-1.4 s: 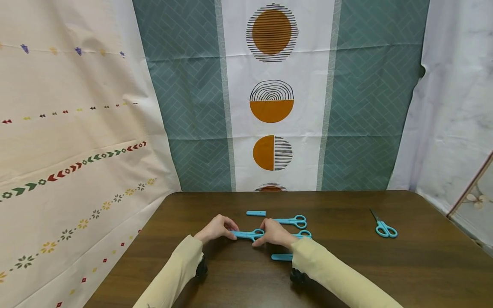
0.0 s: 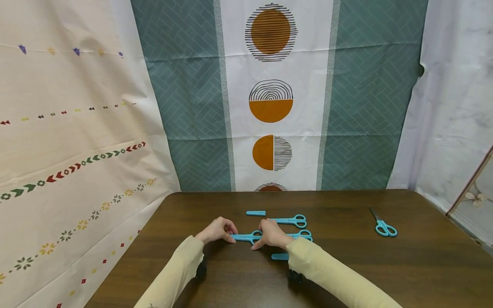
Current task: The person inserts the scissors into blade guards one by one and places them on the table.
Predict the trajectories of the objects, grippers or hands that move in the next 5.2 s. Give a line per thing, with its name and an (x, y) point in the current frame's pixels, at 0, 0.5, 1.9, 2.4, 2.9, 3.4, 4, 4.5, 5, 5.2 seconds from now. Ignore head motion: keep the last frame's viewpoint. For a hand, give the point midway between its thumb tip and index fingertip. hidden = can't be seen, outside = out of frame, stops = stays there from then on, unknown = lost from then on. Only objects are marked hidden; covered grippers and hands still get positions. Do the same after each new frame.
left hand: (234, 239) (234, 238) (244, 227) (252, 224) (256, 217) stops
right hand: (254, 242) (254, 240) (272, 224) (285, 222) (300, 216) (319, 212) (349, 212) (368, 215) (375, 221) (377, 223)

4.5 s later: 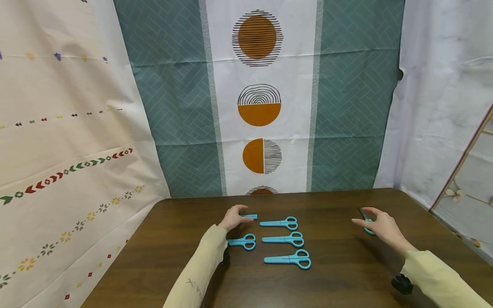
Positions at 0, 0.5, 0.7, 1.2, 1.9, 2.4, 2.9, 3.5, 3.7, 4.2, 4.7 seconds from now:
right hand: (357, 215) (363, 220) (365, 222) (367, 224) (369, 228) (368, 229) (367, 231) (369, 227) (370, 227) (370, 222) (363, 220)

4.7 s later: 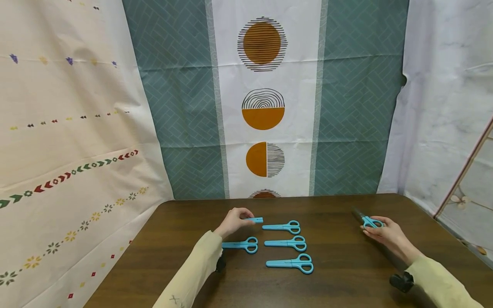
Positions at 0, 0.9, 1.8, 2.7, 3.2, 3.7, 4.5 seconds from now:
blue-handled scissors: (367, 220) (343, 219) (335, 218) (327, 216) (324, 215) (314, 216) (305, 214)
left hand: (252, 221) (253, 222) (254, 221) (257, 221) (261, 221) stops
right hand: (367, 224) (347, 220) (338, 214) (329, 215) (326, 213) (316, 213) (307, 212)

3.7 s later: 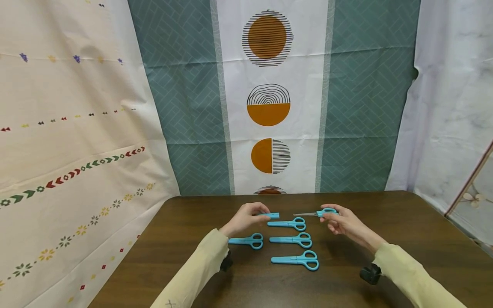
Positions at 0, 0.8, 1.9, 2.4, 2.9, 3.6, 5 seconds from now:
blue-handled scissors: (320, 213) (311, 212) (306, 211) (305, 212) (301, 212) (297, 213) (294, 212)
right hand: (321, 211) (312, 210) (308, 209) (307, 209) (302, 209) (298, 211) (296, 212)

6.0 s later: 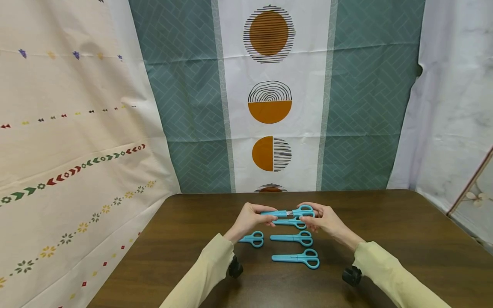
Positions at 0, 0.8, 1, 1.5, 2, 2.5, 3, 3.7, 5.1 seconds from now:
blue blade guard: (274, 214) (276, 215) (276, 214) (277, 216) (275, 219) (270, 219) (261, 228) (248, 243) (237, 257)
blue-handled scissors: (296, 212) (292, 214) (293, 213) (292, 215) (290, 219) (284, 219) (275, 228) (259, 243) (248, 257)
left hand: (274, 215) (278, 216) (278, 215) (278, 219) (276, 221) (271, 221) (261, 231) (245, 246) (233, 260)
right hand: (298, 213) (294, 215) (295, 215) (295, 215) (294, 219) (291, 219) (284, 230) (265, 247) (258, 266)

